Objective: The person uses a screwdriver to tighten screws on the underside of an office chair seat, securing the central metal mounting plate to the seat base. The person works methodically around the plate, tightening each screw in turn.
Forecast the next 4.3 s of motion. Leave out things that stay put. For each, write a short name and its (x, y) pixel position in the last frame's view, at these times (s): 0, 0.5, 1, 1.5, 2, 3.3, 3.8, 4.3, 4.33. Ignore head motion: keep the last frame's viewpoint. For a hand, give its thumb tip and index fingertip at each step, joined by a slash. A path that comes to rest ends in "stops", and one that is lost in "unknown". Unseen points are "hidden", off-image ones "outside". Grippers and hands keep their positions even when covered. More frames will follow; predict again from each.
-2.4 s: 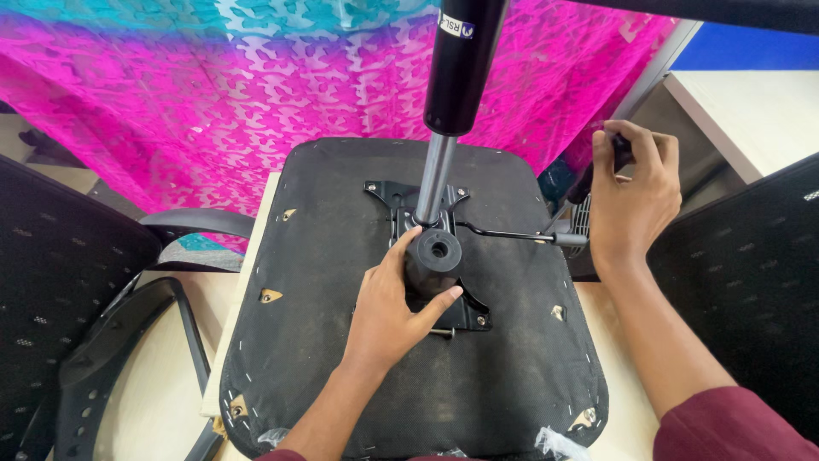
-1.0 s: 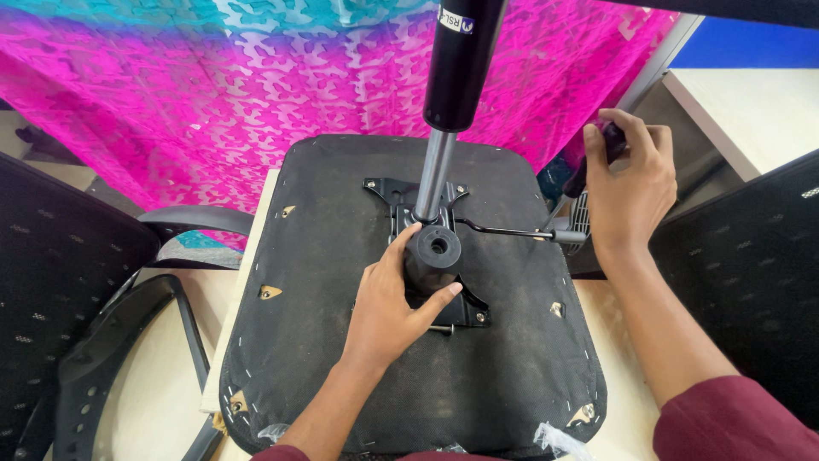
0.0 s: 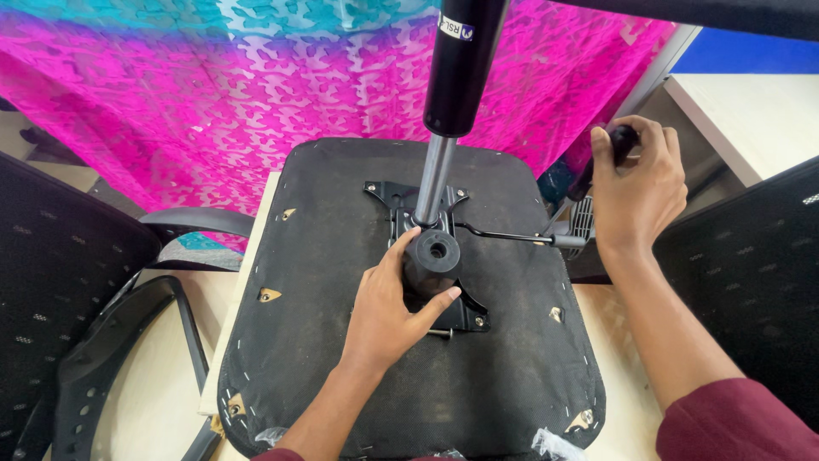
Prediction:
black-handled screwdriver: (592, 172) (589, 171) (589, 147) (418, 188) (261, 281) (199, 321) (170, 333) (166, 335) (165, 338)
silver screw: hidden hidden (378, 315) (338, 342) (239, 400) (233, 401) (228, 407) stops
left hand: (456, 296)/(413, 232) (433, 306)/(399, 233) (410, 347)/(408, 325) (340, 355)/(336, 318) (249, 408)/(238, 402) (245, 407)/(231, 398) (240, 408)/(226, 399) stops
right hand: (593, 135)/(619, 133) (587, 134)/(615, 126) (593, 120)/(637, 79) (406, 185)/(447, 129) (232, 272)/(242, 214) (161, 323)/(163, 268) (136, 345)/(132, 277) (129, 341)/(126, 279) (125, 344)/(121, 281)

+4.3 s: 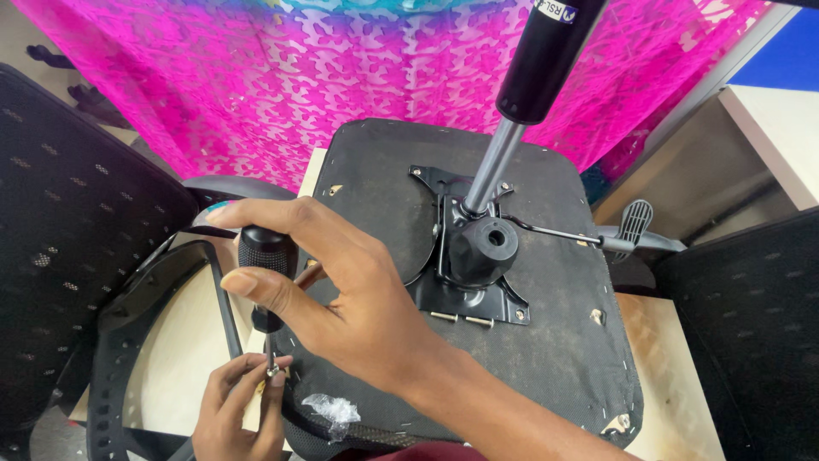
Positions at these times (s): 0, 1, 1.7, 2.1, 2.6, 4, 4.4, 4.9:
black-handled screwdriver: (267, 283) (222, 325) (218, 325) (216, 304) (215, 308) (249, 291) (259, 272) (250, 277)
left hand: (280, 375)/(274, 362) (288, 382)/(278, 354) (295, 392)/(286, 354) (297, 386)/(274, 365) (267, 347)/(196, 312) (271, 332)/(218, 297) (276, 319)/(240, 287) (266, 312)/(243, 274)
right hand: (235, 283)/(227, 221) (192, 367)/(168, 304) (220, 356)/(174, 306) (198, 341)/(171, 290) (173, 344)/(144, 289) (201, 311)/(175, 255) (224, 282)/(205, 235) (226, 278)/(208, 231)

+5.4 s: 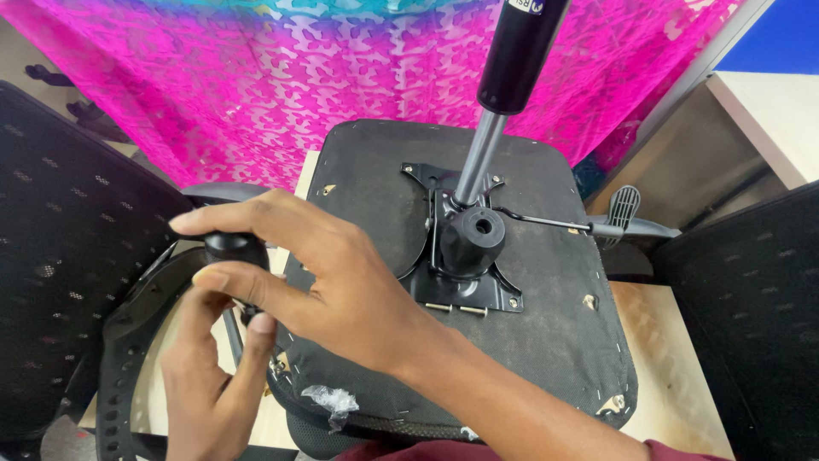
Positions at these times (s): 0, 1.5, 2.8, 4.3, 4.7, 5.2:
black-handled screwdriver: (242, 274) (237, 286) (242, 291) (230, 282) (239, 292) (219, 294)
left hand: (265, 316)/(236, 274) (264, 321)/(236, 287) (265, 323)/(246, 294) (245, 320)/(219, 290) (260, 321)/(223, 299) (228, 323)/(229, 292)
right hand: (213, 281)/(195, 234) (197, 298)/(175, 252) (194, 307)/(180, 256) (210, 296)/(176, 236) (207, 310)/(178, 252) (209, 294)/(172, 242)

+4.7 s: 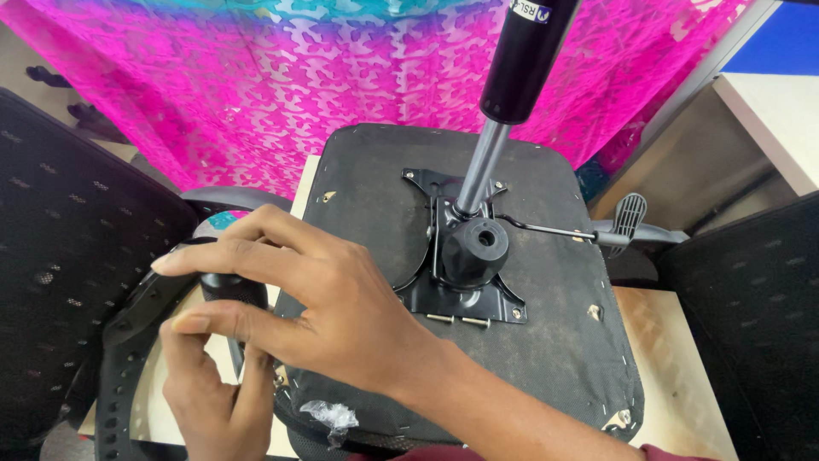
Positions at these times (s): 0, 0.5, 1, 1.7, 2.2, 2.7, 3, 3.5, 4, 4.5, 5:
black-handled screwdriver: (239, 302) (220, 304) (236, 313) (240, 305) (237, 302) (222, 315) (223, 316) (237, 319) (231, 317) (228, 311) (242, 314)
left hand: (261, 330)/(224, 307) (229, 331)/(229, 300) (271, 329)/(205, 302) (259, 331)/(221, 296) (257, 333)/(224, 299) (249, 340)/(212, 299) (233, 342)/(230, 305) (261, 338)/(210, 316) (235, 340)/(238, 310) (241, 345)/(234, 313) (263, 339)/(236, 314)
right hand: (206, 323)/(176, 264) (208, 308)/(171, 254) (202, 334)/(179, 283) (211, 324)/(185, 279) (213, 314)/(185, 272) (208, 319)/(175, 277) (194, 312)/(173, 280) (200, 341)/(180, 293) (213, 318)/(178, 273) (204, 329)/(186, 284) (214, 342)/(193, 290)

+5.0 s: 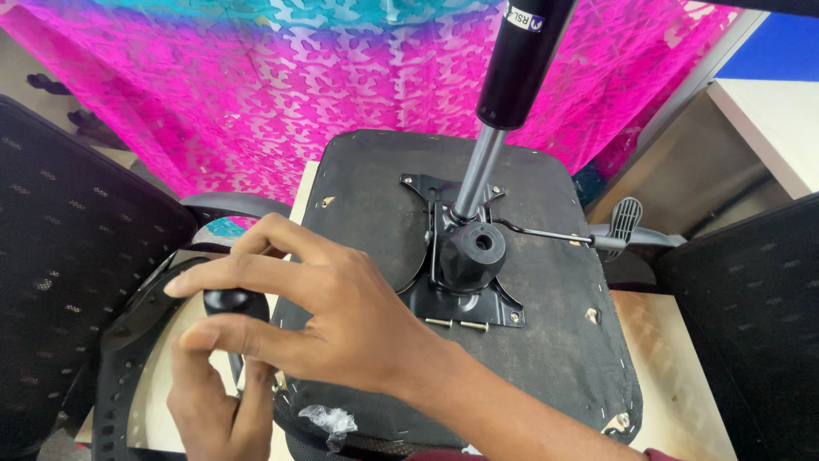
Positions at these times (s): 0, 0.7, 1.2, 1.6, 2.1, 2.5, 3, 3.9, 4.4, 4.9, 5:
black-handled screwdriver: (241, 315) (239, 319) (228, 310) (237, 314) (229, 307) (220, 313) (237, 321) (219, 325) (218, 337) (191, 369) (185, 375)
left hand: (261, 341)/(234, 316) (256, 342)/(222, 314) (238, 344)/(223, 312) (265, 346)/(210, 319) (249, 345)/(235, 312) (239, 348)/(232, 321) (263, 345)/(204, 319) (234, 353)/(220, 324) (254, 362)/(234, 338) (274, 375)/(244, 334) (277, 376)/(248, 336)
right hand: (213, 342)/(192, 291) (205, 341)/(184, 299) (211, 318)/(179, 273) (203, 333)/(177, 288) (204, 318)/(166, 270) (217, 322)/(175, 278) (210, 352)/(187, 296) (205, 331)/(162, 305) (214, 351)/(162, 322) (195, 379)/(128, 349) (192, 385)/(124, 364)

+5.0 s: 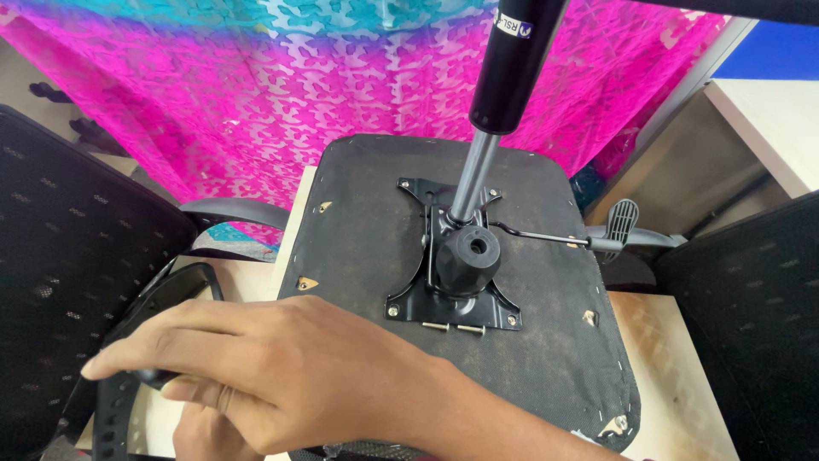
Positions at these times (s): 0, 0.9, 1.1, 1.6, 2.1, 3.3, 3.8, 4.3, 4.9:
black-handled screwdriver: (179, 382) (166, 382) (196, 354) (352, 214) (365, 217) (369, 214) (367, 217) stops
silver screw: (435, 325) (435, 325) (435, 325) hidden hidden (305, 273) stops
left hand: (274, 382)/(245, 342) (286, 384)/(265, 356) (285, 387)/(266, 362) (374, 356)/(367, 340) (446, 344)/(441, 323) (306, 275)/(301, 265) (310, 275)/(304, 267) (318, 278)/(305, 261) (313, 276)/(298, 273)
right hand: (183, 393)/(115, 373) (154, 406)/(122, 377) (168, 375)/(145, 337) (321, 210)/(314, 167) (340, 198)/(335, 162) (345, 191)/(340, 156) (344, 198)/(339, 161) (344, 198)/(337, 160) (335, 203)/(330, 166)

